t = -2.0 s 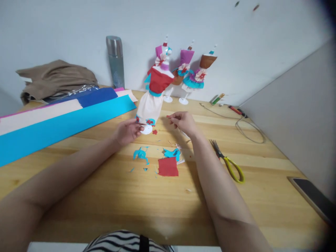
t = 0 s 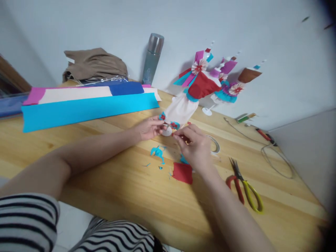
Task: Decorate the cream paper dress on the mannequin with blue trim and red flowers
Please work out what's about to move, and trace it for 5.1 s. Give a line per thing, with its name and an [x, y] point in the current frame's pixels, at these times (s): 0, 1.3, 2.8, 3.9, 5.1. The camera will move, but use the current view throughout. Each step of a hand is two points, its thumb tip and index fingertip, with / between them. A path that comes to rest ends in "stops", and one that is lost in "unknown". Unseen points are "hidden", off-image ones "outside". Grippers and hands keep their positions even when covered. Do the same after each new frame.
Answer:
left hand: [165, 123]/[166, 120] [163, 116]/[162, 117] [157, 113]/[160, 115] [165, 118]/[163, 118] [165, 120]/[164, 117]
right hand: [175, 135]/[173, 138] [163, 118]/[163, 120] [162, 116]/[166, 121] [156, 135]/[162, 143] [159, 129]/[162, 119]

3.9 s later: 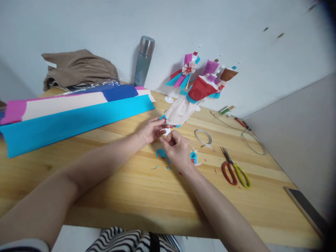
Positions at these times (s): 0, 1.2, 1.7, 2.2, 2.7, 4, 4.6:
left hand: [165, 120]/[164, 120] [166, 121]/[165, 119] [164, 122]/[164, 120] [166, 122]/[166, 121] [165, 120]/[165, 120] [163, 116]/[167, 120] [172, 131]/[174, 125]
right hand: [162, 138]/[169, 145] [164, 132]/[164, 121] [161, 134]/[160, 124] [164, 137]/[161, 133] [164, 135]/[162, 125] [179, 132]/[179, 134] [177, 122]/[184, 128]

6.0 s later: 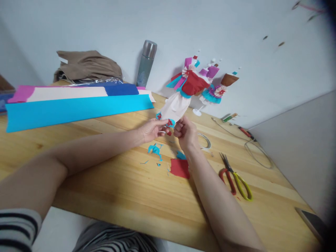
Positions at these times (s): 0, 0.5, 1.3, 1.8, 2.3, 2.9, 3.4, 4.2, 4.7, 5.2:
left hand: [171, 120]/[170, 121] [168, 119]/[167, 120] [165, 116]/[163, 117] [162, 115]/[162, 117] [161, 115]/[165, 118] [160, 118]/[163, 118] [161, 118]/[163, 119] [166, 123]/[169, 122] [168, 123]/[170, 123] [167, 124]/[171, 124]
right hand: [181, 113]/[180, 124] [173, 121]/[172, 121] [172, 124]/[177, 123] [173, 124]/[179, 122] [189, 130]/[187, 128] [181, 119]/[173, 117] [180, 120]/[176, 119] [186, 119]/[185, 121] [173, 124]/[171, 128] [171, 123]/[177, 124]

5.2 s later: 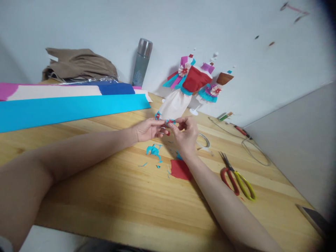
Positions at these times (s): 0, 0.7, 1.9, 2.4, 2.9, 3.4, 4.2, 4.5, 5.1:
right hand: [170, 122]/[175, 123] [169, 121]/[176, 114] [170, 119]/[174, 118] [173, 119]/[174, 120] [171, 120]/[172, 121] [169, 120]/[174, 117] [168, 120]/[174, 116] [170, 120]/[172, 118] [172, 119]/[172, 122]

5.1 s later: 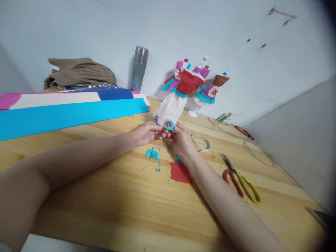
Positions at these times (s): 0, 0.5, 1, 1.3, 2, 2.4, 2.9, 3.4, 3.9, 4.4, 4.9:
left hand: [164, 129]/[166, 130] [157, 127]/[160, 124] [157, 123]/[161, 122] [158, 122]/[161, 122] [157, 123]/[161, 124] [155, 122]/[160, 125] [154, 121]/[161, 124] [155, 121]/[160, 124] [154, 120]/[161, 124] [155, 121]/[161, 124] [151, 115]/[161, 123]
right hand: [170, 122]/[171, 125] [172, 120]/[176, 123] [169, 123]/[176, 124] [169, 124]/[176, 124] [186, 114]/[187, 109] [221, 66]/[220, 56] [198, 67]/[193, 62] [195, 65]/[190, 61] [196, 66]/[189, 60] [196, 61]/[190, 59] [192, 59]/[191, 62]

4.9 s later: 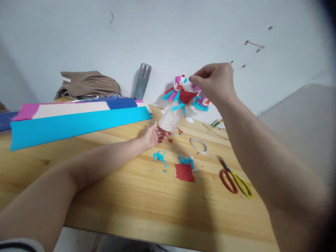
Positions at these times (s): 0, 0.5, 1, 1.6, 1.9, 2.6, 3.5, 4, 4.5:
left hand: [156, 122]/[166, 129] [161, 126]/[161, 127] [162, 125]/[161, 127] [162, 126]/[160, 125] [160, 127]/[161, 125] [153, 117]/[158, 123] [150, 118]/[158, 125] stops
right hand: [192, 80]/[192, 82] [193, 81]/[190, 82] [192, 82]/[190, 82] [194, 82]/[191, 81] [195, 81]/[191, 81] [193, 79]/[190, 79] [187, 75]/[192, 82] [186, 73]/[193, 83] [218, 60]/[200, 85]

